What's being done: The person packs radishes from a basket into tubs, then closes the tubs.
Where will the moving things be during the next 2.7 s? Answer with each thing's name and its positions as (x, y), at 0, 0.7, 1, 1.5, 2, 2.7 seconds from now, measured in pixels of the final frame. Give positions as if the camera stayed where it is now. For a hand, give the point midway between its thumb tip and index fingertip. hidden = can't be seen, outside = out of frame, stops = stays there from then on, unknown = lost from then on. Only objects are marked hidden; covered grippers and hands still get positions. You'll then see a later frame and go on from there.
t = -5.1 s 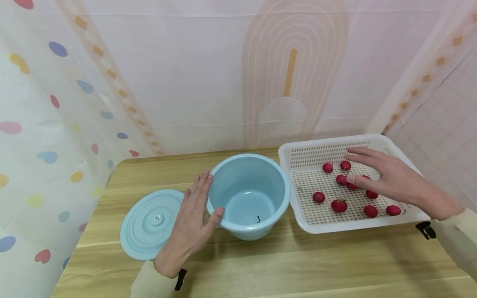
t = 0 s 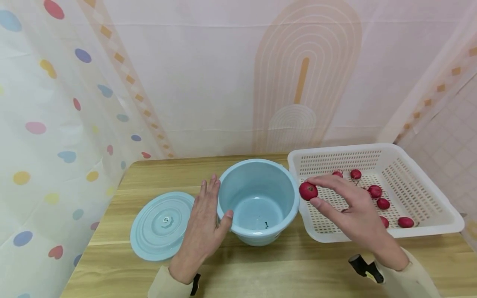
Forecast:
red radish: (308, 191) (280, 199) (276, 197) (253, 216) stops
right hand: (297, 193) (268, 201) (266, 199) (274, 196) (301, 199) (328, 200)

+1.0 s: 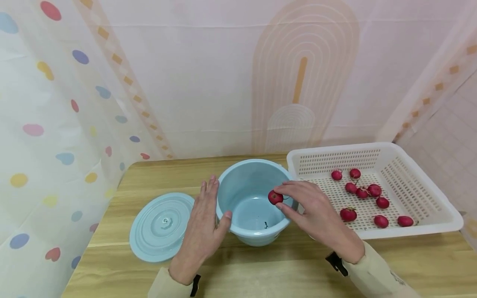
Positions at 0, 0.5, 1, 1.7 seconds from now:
red radish: (275, 197) (252, 217) stops
right hand: (265, 199) (273, 196) (300, 198) (327, 199)

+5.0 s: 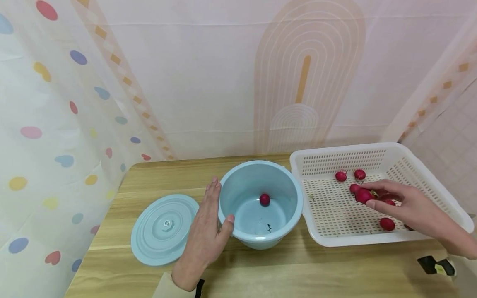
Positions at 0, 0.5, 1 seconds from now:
red radish with green stem: (364, 196) (360, 194) (347, 191)
right hand: (351, 195) (348, 194) (337, 192)

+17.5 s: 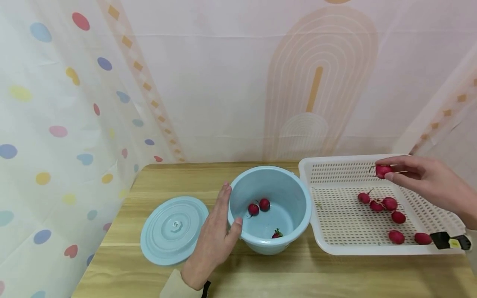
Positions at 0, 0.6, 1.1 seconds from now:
red radish with thin root: (383, 171) (377, 178) (355, 187)
right hand: (370, 171) (364, 178) (342, 191)

